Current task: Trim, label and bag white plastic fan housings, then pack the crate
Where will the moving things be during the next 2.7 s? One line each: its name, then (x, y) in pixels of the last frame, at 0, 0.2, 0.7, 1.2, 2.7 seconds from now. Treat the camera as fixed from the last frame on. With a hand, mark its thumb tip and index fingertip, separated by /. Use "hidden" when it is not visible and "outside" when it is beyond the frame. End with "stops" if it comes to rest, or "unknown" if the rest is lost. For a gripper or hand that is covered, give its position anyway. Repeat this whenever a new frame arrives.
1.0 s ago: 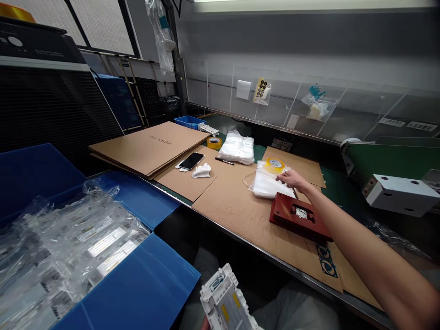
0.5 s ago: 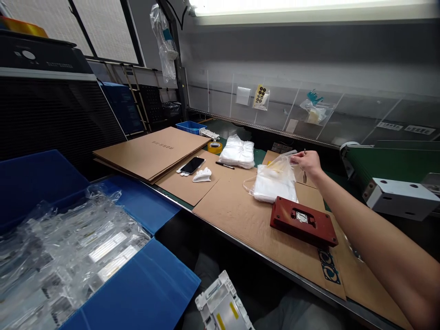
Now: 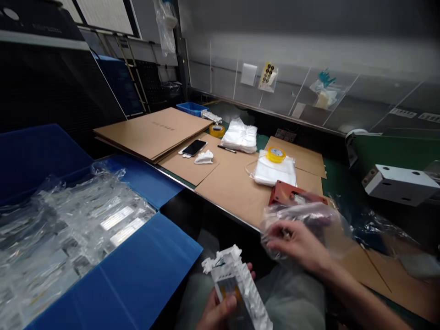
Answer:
white plastic fan housing: hidden (251, 321) (241, 312) (264, 324) (274, 317)
clear plastic bag: (306, 229) (304, 296) (282, 299) (332, 304) (277, 289)
slim utility knife: (286, 235) (279, 286) outside outside outside
right hand: (268, 242)/(271, 239) (258, 288)/(261, 301) (309, 301)/(304, 302) outside outside

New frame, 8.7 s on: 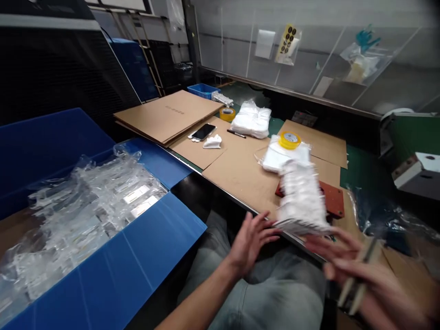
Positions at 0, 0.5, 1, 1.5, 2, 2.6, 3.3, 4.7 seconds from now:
slim utility knife: (360, 273) (289, 276) (296, 281) (304, 281) (288, 274) (287, 271) (283, 268) (285, 255)
white plastic fan housing: (301, 198) (245, 280) (257, 282) (261, 286) (252, 296) (266, 293) (263, 286) (246, 280)
left hand: (253, 216)/(273, 214) (231, 291)/(242, 258) (252, 319)/(258, 282) (249, 329)/(259, 296) outside/(264, 286) outside/(260, 269) outside/(257, 268) (258, 328)/(254, 284)
right hand: (314, 264)/(305, 241) (270, 265)/(263, 260) (274, 277)/(268, 273) (278, 292)/(277, 300) (266, 274)/(258, 276) (265, 274)/(264, 288) (263, 270)/(261, 288) (278, 272)/(272, 246)

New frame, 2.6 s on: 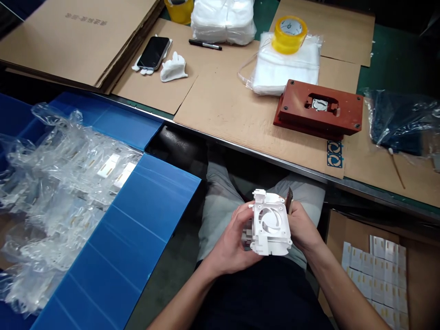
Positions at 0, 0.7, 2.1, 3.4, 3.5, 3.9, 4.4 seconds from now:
slim utility knife: (288, 201) (284, 199) (288, 190) (276, 197) (275, 195) (273, 194) (276, 203)
white plastic fan housing: (268, 225) (265, 219) (246, 221) (260, 226) (259, 225) (259, 223) (257, 218)
left hand: (269, 256)/(260, 209) (270, 255)/(256, 206) (264, 259)/(256, 220) (271, 268)/(251, 213) (271, 268)/(250, 213) (270, 266)/(249, 211) (264, 247)/(247, 210)
right hand: (266, 209)/(266, 219) (263, 206)/(263, 219) (282, 211)/(271, 183) (273, 217)/(256, 203) (273, 215)/(256, 202) (272, 212)/(255, 201) (264, 242)/(255, 202)

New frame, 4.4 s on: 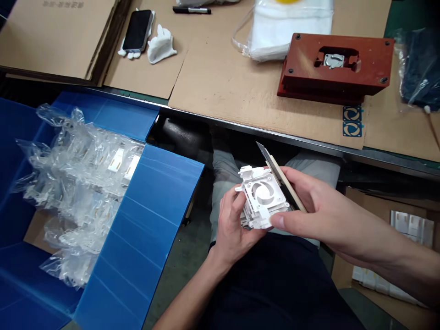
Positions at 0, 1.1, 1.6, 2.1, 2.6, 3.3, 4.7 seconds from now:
slim utility knife: (281, 178) (280, 182) (259, 204) (268, 208) (271, 210) stops
white plastic fan housing: (261, 197) (261, 199) (243, 217) (253, 221) (255, 221) stops
left hand: (271, 226)/(250, 189) (270, 227)/(252, 193) (253, 250)/(228, 204) (273, 260)/(238, 195) (273, 263)/(242, 197) (273, 262)/(244, 198) (276, 258)/(245, 197)
right hand: (268, 220)/(257, 180) (266, 218)/(258, 197) (249, 235)/(242, 205) (261, 243)/(249, 210) (261, 244)/(252, 214) (263, 243)/(251, 211) (265, 245)/(254, 213)

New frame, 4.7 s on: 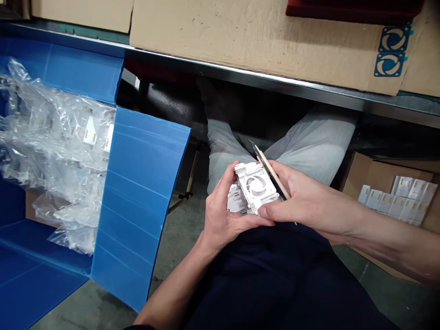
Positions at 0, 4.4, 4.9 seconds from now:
right hand: (262, 215)/(249, 179) (295, 179)/(267, 168) (293, 178)/(268, 170)

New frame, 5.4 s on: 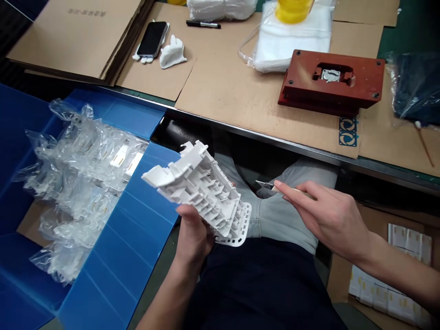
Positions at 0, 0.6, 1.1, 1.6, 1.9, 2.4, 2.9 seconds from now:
slim utility knife: (282, 189) (294, 188) (276, 204) (270, 207) (271, 206) (278, 181) (282, 172)
white plastic fan housing: hidden (222, 199) (248, 206) (255, 214) (257, 213) (237, 196) (219, 190)
right hand: (295, 198)/(279, 182) (286, 195)/(281, 178) (275, 259)/(248, 242) (280, 291)/(247, 254) (280, 286)/(253, 253) (271, 206)/(254, 195) (280, 174)/(276, 166)

